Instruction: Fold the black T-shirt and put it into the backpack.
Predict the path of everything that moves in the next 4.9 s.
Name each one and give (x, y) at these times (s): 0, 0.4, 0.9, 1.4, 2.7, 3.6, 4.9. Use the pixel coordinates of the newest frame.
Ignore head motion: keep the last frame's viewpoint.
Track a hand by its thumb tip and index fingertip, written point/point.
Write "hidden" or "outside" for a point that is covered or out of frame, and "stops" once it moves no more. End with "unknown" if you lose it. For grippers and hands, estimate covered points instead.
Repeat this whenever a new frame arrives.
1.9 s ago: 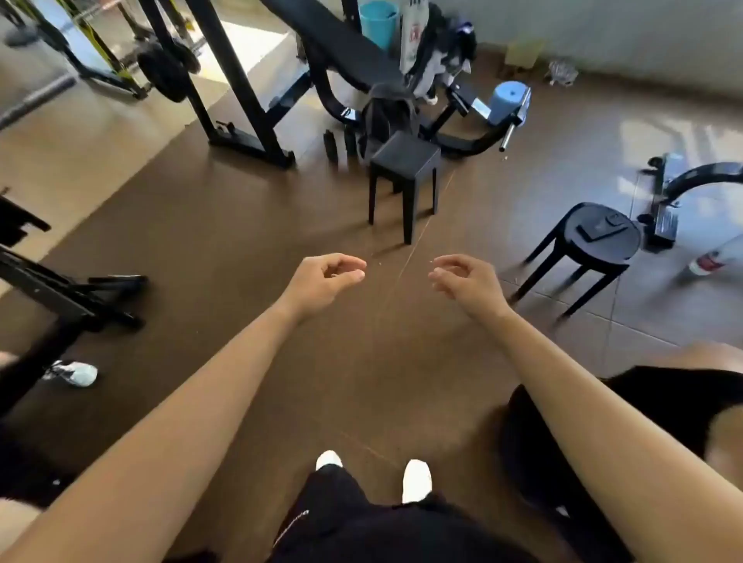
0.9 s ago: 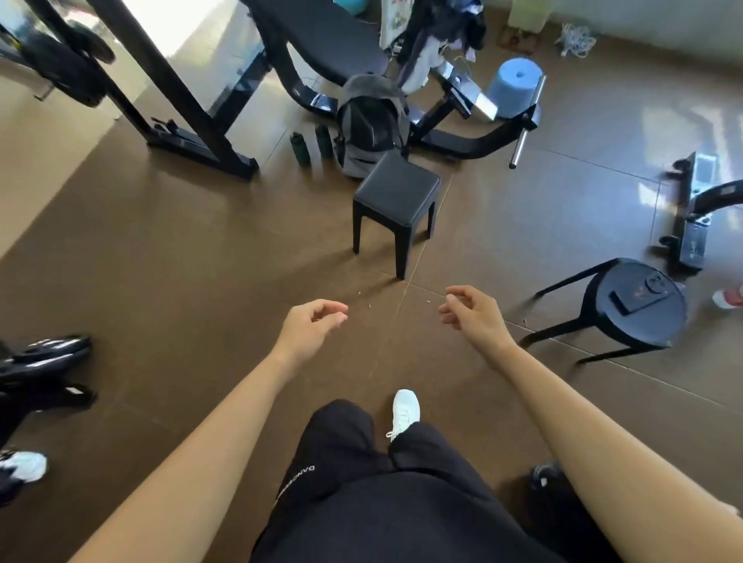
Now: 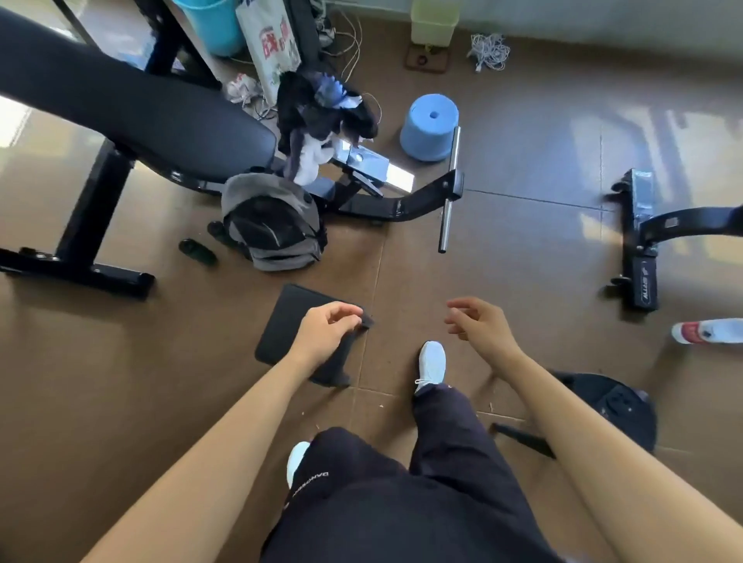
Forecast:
black T-shirt with eagle print: (323, 107) (323, 107) (323, 107) (312, 104) (309, 52) outside (152, 106)
left hand: (353, 319)/(362, 316) (377, 215)/(385, 209) (300, 98)/(308, 103) (294, 98)/(288, 107) (309, 80)/(299, 70) (107, 1)/outside (67, 88)/(69, 100)
right hand: (456, 315)/(449, 311) (452, 199)/(447, 200) (361, 85)/(360, 83) (330, 87)/(330, 80) outside outside (191, 73)/(194, 74)

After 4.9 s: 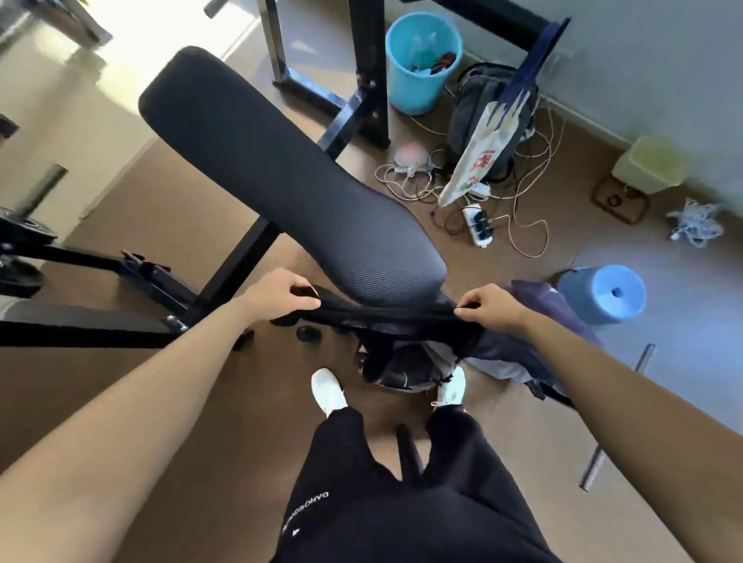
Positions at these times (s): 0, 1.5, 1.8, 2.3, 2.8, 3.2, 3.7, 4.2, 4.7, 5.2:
black T-shirt with eagle print: (389, 319) (411, 399) (400, 350) (392, 303) (390, 311) (395, 324) (386, 312) (383, 311) stops
left hand: (319, 299)/(312, 304) (318, 368)/(309, 375) (328, 315)/(323, 318) (320, 257)/(326, 255) (325, 246)/(323, 245) (332, 261)/(330, 260) (327, 282)/(314, 266) (294, 281)/(299, 281) (287, 288)/(293, 293) (293, 295)/(293, 305)
right hand: (456, 314)/(461, 319) (481, 429)/(490, 423) (482, 328)/(483, 336) (455, 235)/(457, 234) (409, 247)/(419, 228) (388, 306)/(383, 287) (345, 267)/(340, 241) (342, 269)/(336, 231) stops

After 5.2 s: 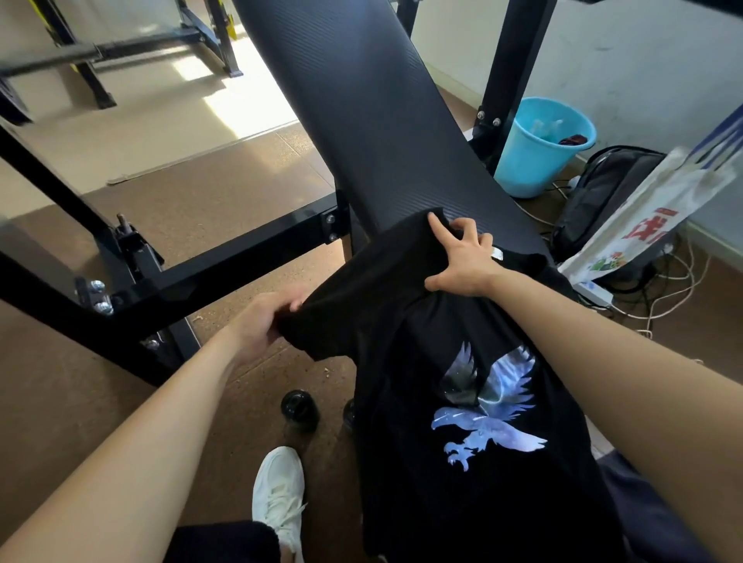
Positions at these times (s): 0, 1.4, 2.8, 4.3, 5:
black T-shirt with eagle print: (476, 400) (480, 405) (489, 410) (488, 416) (500, 455)
left hand: (316, 288)/(306, 317) (493, 352)/(501, 336) (528, 310)/(527, 304) (390, 516)/(384, 509) outside/(346, 549)
right hand: (424, 284)/(432, 215) (573, 364)/(555, 373) (556, 399)/(573, 397) outside outside

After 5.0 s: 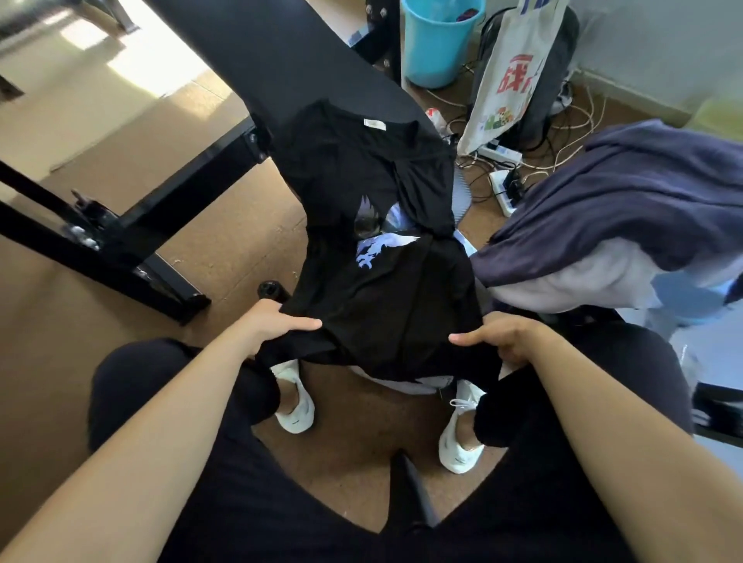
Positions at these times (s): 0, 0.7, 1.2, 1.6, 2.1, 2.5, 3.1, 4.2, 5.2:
black T-shirt with eagle print: (383, 244) (384, 247) (384, 248) (381, 247) (380, 245) (380, 239) (378, 176) (364, 180) (369, 176)
left hand: (322, 327)/(302, 327) (256, 312)/(277, 298) (281, 338)/(286, 326) (273, 357)/(265, 352) (222, 303)/(213, 309) (213, 317)/(234, 315) (241, 119)/(243, 121) (316, 187)/(303, 189) (365, 160)/(387, 173)
right hand: (450, 349)/(459, 343) (457, 316)/(465, 314) (480, 344)/(472, 338) (517, 292)/(506, 297) (529, 298)/(528, 290) (549, 280)/(526, 269) (538, 128)/(516, 118) (437, 196)/(446, 208) (363, 191)/(370, 187)

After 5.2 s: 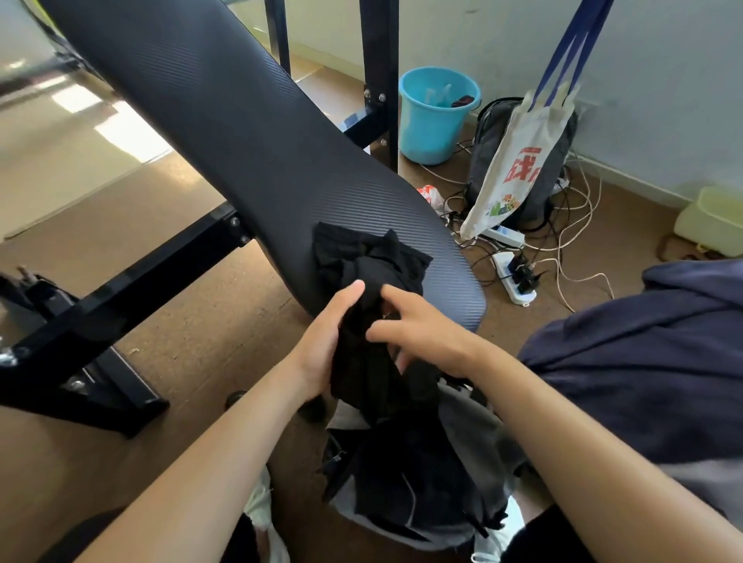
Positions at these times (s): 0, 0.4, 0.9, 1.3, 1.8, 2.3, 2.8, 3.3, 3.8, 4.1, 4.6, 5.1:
black T-shirt with eagle print: (374, 308) (381, 329) (366, 341) (373, 369) (388, 399) (375, 410) (395, 390) (427, 402) (414, 398) (414, 417) (447, 514) (473, 463)
left hand: (369, 290)/(396, 301) (370, 351)/(394, 315) (344, 313)/(349, 330) unknown
right hand: (366, 333)/(374, 320) (392, 298)/(401, 314) (450, 323)/(450, 328) (439, 358)/(402, 351) (462, 402)/(456, 366) (462, 392)/(457, 344) (445, 417)/(454, 329) (420, 407)/(425, 365) (435, 413)/(423, 359) (431, 440)/(416, 380) outside/(431, 418) (512, 480)/(532, 462)

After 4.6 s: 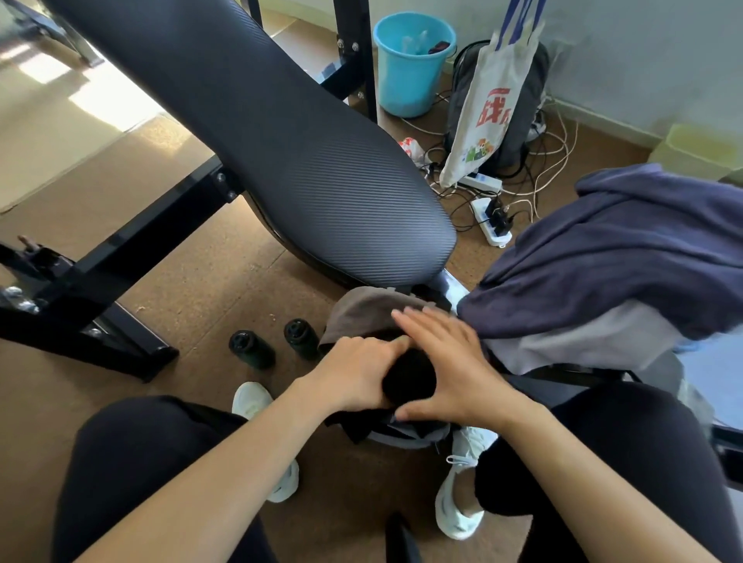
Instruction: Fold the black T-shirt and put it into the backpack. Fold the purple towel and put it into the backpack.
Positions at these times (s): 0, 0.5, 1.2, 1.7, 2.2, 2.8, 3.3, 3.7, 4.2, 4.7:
black T-shirt with eagle print: (409, 377) (437, 354) (437, 355) (373, 367) (385, 378) (379, 377) (379, 377) hidden hidden hidden
gray and black backpack: (383, 354) (383, 354) (398, 400) (369, 404) (359, 387) (380, 378) (422, 400) stops
purple towel: (615, 255) (615, 255) (615, 255) (615, 255) (615, 255) (615, 255) (615, 255) (615, 255) (682, 243) (738, 128)
left hand: (407, 398)/(415, 339) (372, 362)/(356, 330) (373, 470)/(403, 459) (369, 503)/(396, 486) (350, 479)/(378, 486) (355, 471)/(375, 474) (386, 469)/(393, 454) (546, 322)/(554, 286) (694, 247)/(693, 250) (678, 112)/(685, 118)
right hand: (395, 413)/(394, 309) (467, 362)/(484, 348) (444, 367)/(464, 355) (388, 382)/(401, 361) (404, 403)/(399, 376) (372, 436)/(375, 405) (531, 382)/(534, 361) outside outside outside

